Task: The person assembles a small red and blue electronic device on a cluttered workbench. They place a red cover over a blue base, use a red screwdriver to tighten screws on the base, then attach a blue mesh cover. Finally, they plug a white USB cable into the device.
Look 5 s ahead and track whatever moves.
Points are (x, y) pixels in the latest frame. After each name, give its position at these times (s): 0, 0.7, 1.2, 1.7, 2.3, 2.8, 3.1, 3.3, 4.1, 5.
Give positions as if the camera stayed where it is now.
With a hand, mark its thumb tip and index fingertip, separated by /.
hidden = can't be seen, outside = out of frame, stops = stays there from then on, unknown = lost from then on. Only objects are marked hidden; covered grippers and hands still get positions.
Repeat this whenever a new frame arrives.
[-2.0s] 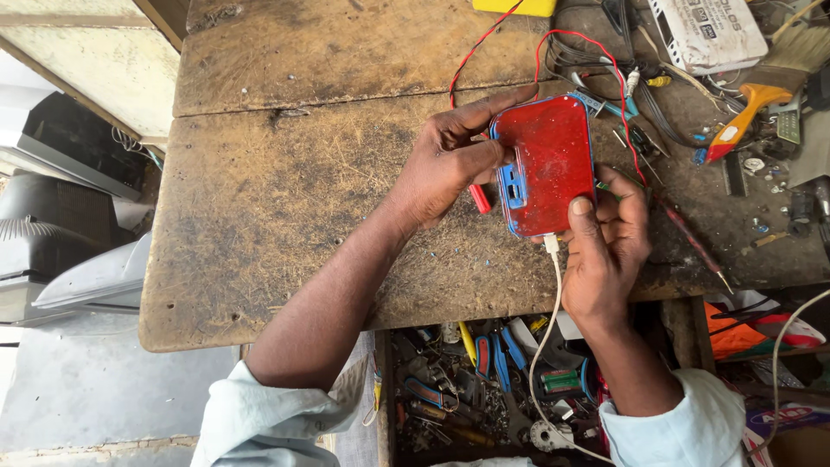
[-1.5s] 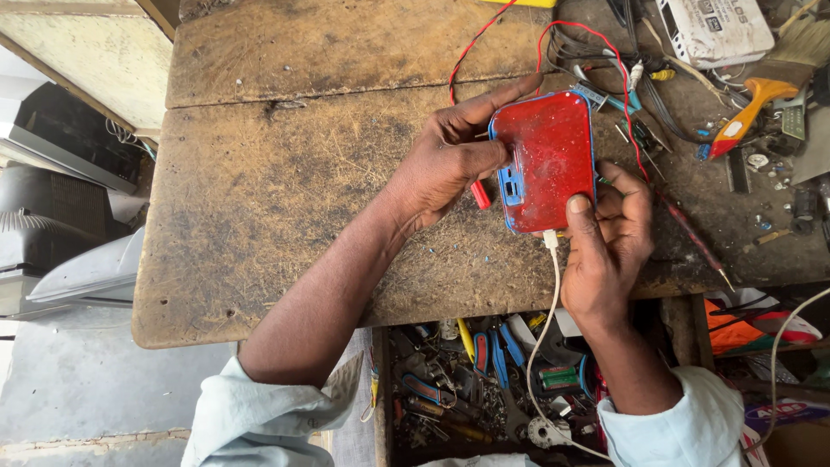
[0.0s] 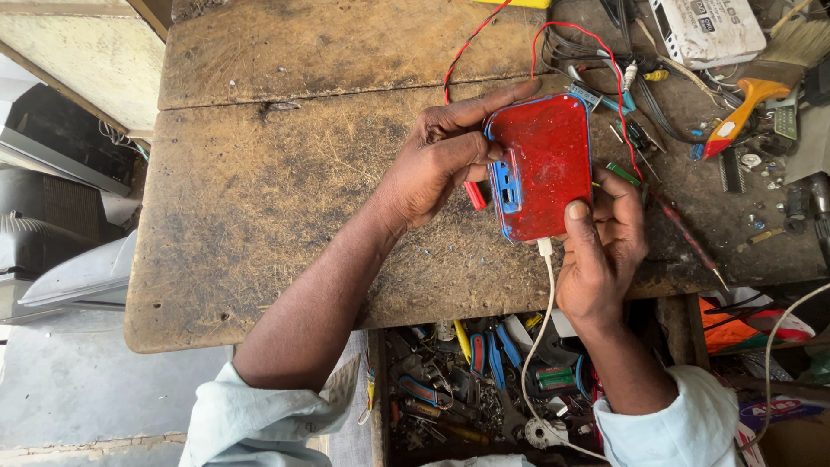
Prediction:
red and blue electronic device: (539, 167) (537, 169) (533, 171) (530, 173) (529, 174) (528, 176) (528, 174) (528, 174) (524, 173) (521, 172)
left hand: (483, 158)/(528, 88) (486, 147)/(522, 92) (481, 145)/(515, 97) (477, 148)/(513, 100) (476, 152)/(511, 101) (472, 154)/(510, 103) (472, 153)/(510, 102) (469, 157)/(512, 101) (486, 171)/(513, 96) (481, 164)/(503, 90)
right hand: (577, 205)/(590, 167) (577, 207)/(583, 171) (577, 208)/(574, 175) (572, 210)/(572, 174) (569, 211)/(571, 176) (568, 212)/(570, 178) (567, 211)/(569, 177) (569, 212)/(571, 178) (562, 210)/(567, 177) (558, 209)/(564, 176)

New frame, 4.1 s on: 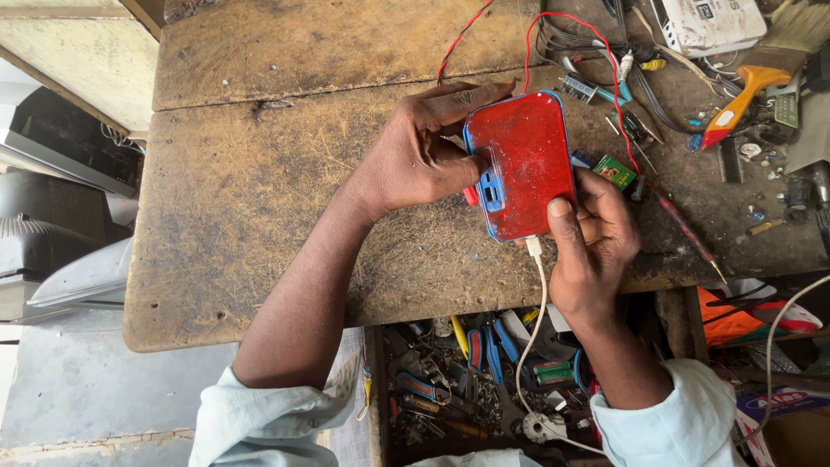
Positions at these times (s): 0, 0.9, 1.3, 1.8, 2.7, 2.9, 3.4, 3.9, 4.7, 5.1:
red and blue electronic device: (520, 166) (517, 165) (517, 164) (517, 164) (503, 175) (497, 176) (485, 184) (479, 183) (469, 176) (473, 175)
white USB cable: (519, 367) (518, 367) (518, 366) (518, 367) (517, 377) (517, 382) (517, 388) (526, 387) (536, 374) (534, 372)
left hand: (481, 164)/(508, 87) (476, 157)/(497, 80) (475, 158)/(497, 78) (478, 156)/(497, 80) (472, 122)/(490, 96) (461, 123)/(482, 96) (457, 121)/(474, 117) (454, 112)/(455, 134) (444, 100)/(437, 142) (454, 98)/(450, 137)
right hand: (558, 203)/(564, 169) (555, 203)/(561, 169) (553, 202)/(563, 169) (555, 200)/(560, 168) (550, 206)/(554, 172) (545, 204)/(550, 176) (557, 204)/(554, 175) (495, 258)/(541, 172) (488, 247)/(527, 175) (485, 234)/(516, 180)

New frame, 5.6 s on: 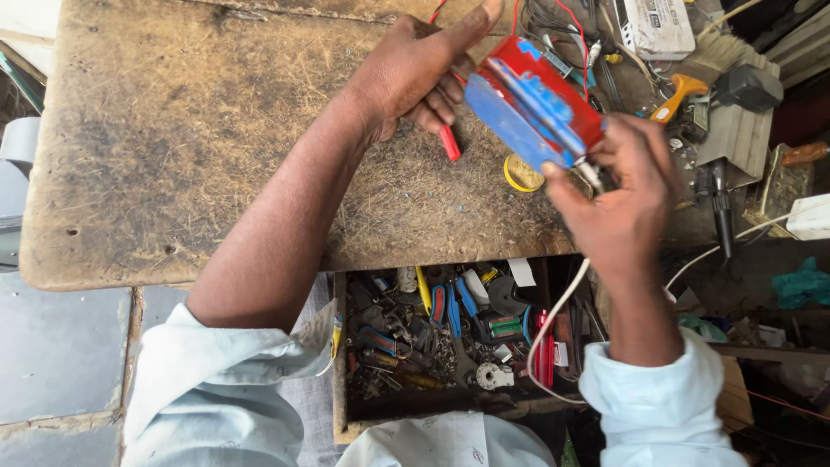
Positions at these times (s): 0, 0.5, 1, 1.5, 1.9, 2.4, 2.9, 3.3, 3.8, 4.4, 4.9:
red and blue electronic device: (533, 104) (491, 164) (465, 180) stops
left hand: (489, 18)/(466, 77) (492, 78)/(465, 111) (480, 126)/(441, 133) (476, 136)/(444, 123) (473, 132)/(436, 121) (466, 120)/(444, 127) (471, 120)/(447, 127) (470, 127)/(442, 130) (467, 129)/(441, 125) (464, 128)/(440, 128) (463, 120)/(440, 121)
right hand: (554, 161)/(588, 125) (538, 203)/(553, 152) (512, 212)/(517, 187) (512, 211)/(518, 178) (518, 216)/(512, 178) (618, 314)/(658, 298) (533, 437)/(538, 425) (526, 423)/(528, 407) (528, 428)/(529, 412) (526, 420)/(527, 405) (529, 415)/(531, 400)

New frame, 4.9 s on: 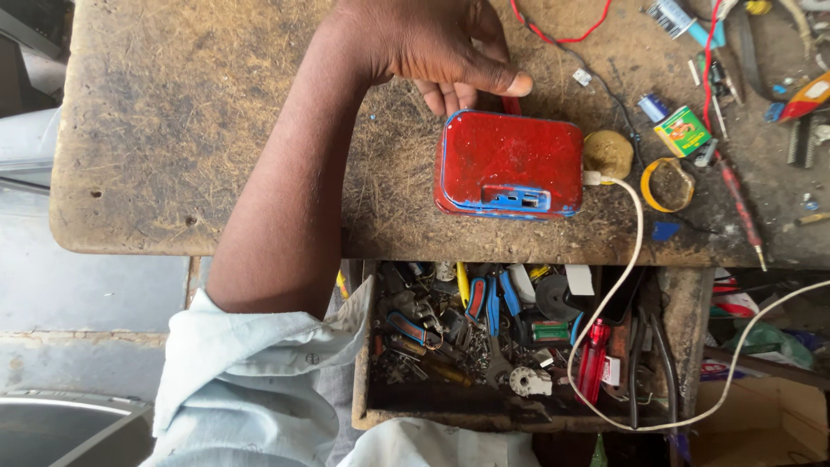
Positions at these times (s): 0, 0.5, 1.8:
right hand: (553, 409)/(557, 395) (542, 408)/(547, 394) (551, 385)/(556, 382)

